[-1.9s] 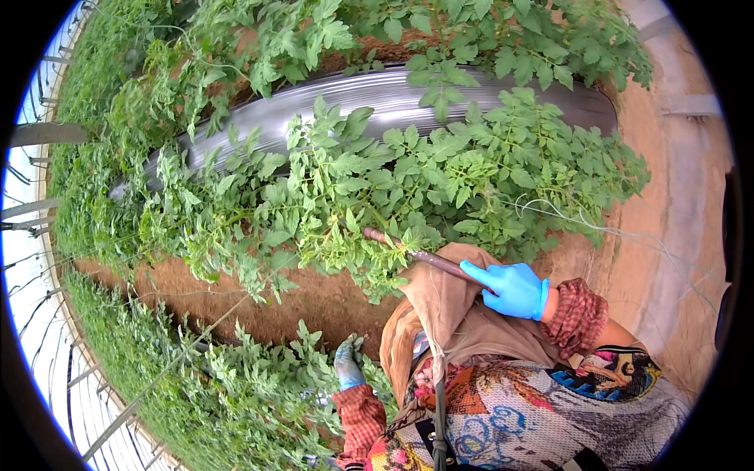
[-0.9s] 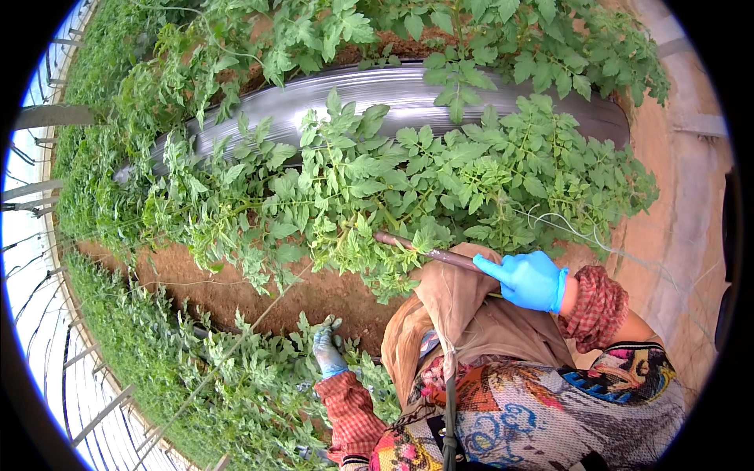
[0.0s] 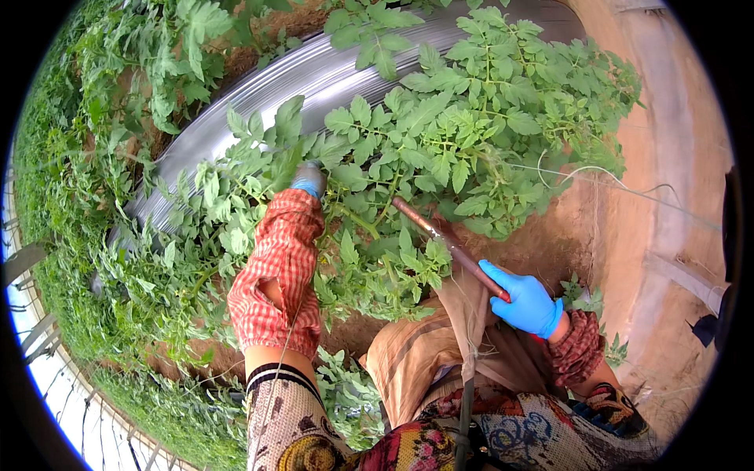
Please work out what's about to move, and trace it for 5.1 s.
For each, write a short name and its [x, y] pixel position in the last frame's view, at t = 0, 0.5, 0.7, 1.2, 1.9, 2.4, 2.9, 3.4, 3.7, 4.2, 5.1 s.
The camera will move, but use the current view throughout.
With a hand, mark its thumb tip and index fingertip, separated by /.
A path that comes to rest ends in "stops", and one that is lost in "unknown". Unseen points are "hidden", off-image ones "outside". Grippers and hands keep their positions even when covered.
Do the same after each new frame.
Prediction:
brown pollination wand with red handle: [467, 261] [455, 246] [456, 246] [456, 246] [465, 260] [456, 242] [459, 257] [464, 255] [467, 252] [471, 249] [543, 387]
left hand: [330, 172]/[325, 167] [332, 188]/[332, 180] [336, 191]/[334, 184] [319, 187]/[315, 179] [316, 170]/[317, 170] [340, 190]/[343, 177] [333, 196]/[333, 187] [330, 194]/[327, 185] [332, 194]/[326, 184] [325, 191]/[318, 180] [265, 363]/[264, 350]
right hand: [500, 302]/[490, 264] [490, 290]/[480, 252] [492, 291]/[483, 254] [492, 291]/[482, 253] [501, 305]/[491, 266] [494, 290]/[483, 250] [497, 304]/[487, 264] [504, 298]/[492, 261] [508, 295]/[496, 258] [510, 291]/[497, 254] [588, 417]/[574, 390]

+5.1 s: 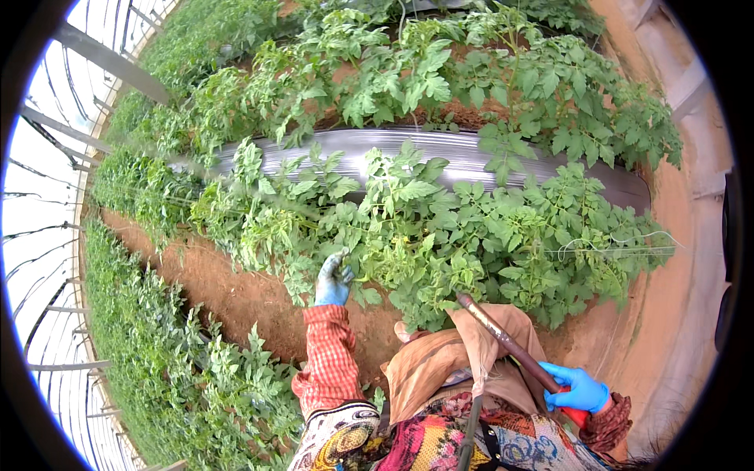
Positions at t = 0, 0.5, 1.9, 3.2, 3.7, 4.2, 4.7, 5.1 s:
brown pollination wand with red handle: [518, 352] [315, 286] [299, 261] [261, 301] [235, 333] [211, 262] [205, 247] [194, 251]
left hand: [335, 259]/[340, 252] [304, 386]/[310, 377] [257, 362]/[261, 356] [218, 258]/[221, 252] [237, 315]/[241, 311] [225, 343]/[227, 340] [206, 317]/[209, 314] [192, 300]/[195, 297]
right hand: [551, 402]/[541, 368] [319, 307]/[314, 281] [306, 276]/[299, 251] [261, 326]/[266, 296] [229, 369]/[236, 338] [211, 276]/[214, 257] [203, 259]/[207, 242] [190, 267]/[198, 249]

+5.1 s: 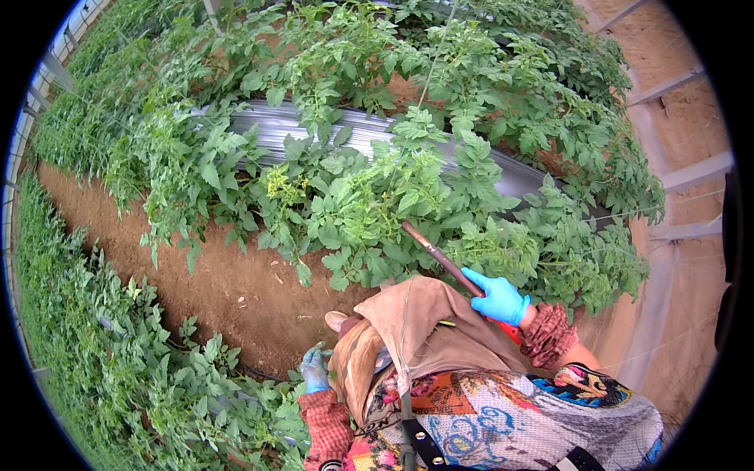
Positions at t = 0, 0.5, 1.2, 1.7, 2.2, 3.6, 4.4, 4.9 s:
brown pollination wand with red handle: [459, 276] [416, 289] [413, 278] [434, 258] [429, 253] [422, 316] [445, 275] [458, 255]
left hand: [319, 351]/[322, 344] [265, 347]/[268, 342] [256, 343]/[261, 340] [276, 335]/[278, 330] [280, 328]/[283, 322] [262, 350]/[266, 346] [281, 324]/[284, 320] [284, 321]/[287, 317]
right hand: [477, 301]/[467, 271] [418, 310]/[419, 280] [417, 303]/[418, 273] [433, 267]/[432, 252] [430, 266]/[428, 256] [425, 346]/[431, 315] [462, 309]/[457, 277] [478, 282]/[466, 252]

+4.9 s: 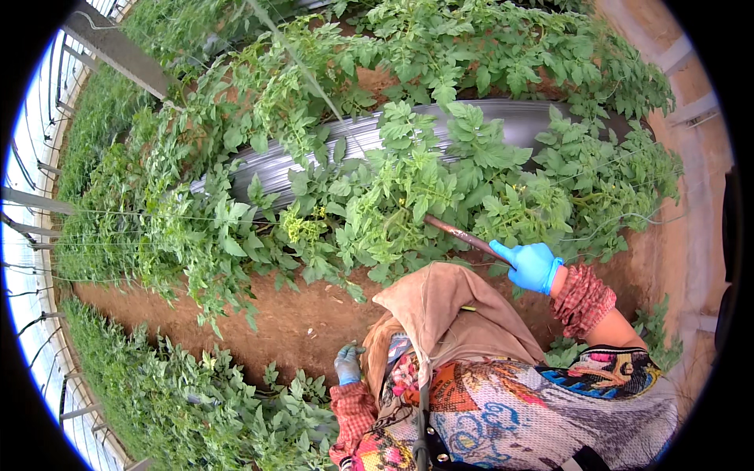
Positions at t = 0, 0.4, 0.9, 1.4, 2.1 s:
brown pollination wand with red handle: [488, 248] [485, 243] [482, 316] [335, 275] [324, 268]
left hand: [353, 348]/[355, 343] [352, 349]/[354, 344] [339, 351]/[341, 345] [274, 377]/[276, 373] [271, 374]/[273, 371]
right hand: [514, 269]/[495, 243] [517, 263]/[496, 238] [508, 345]/[497, 317] [343, 291]/[343, 271] [329, 283]/[329, 259]

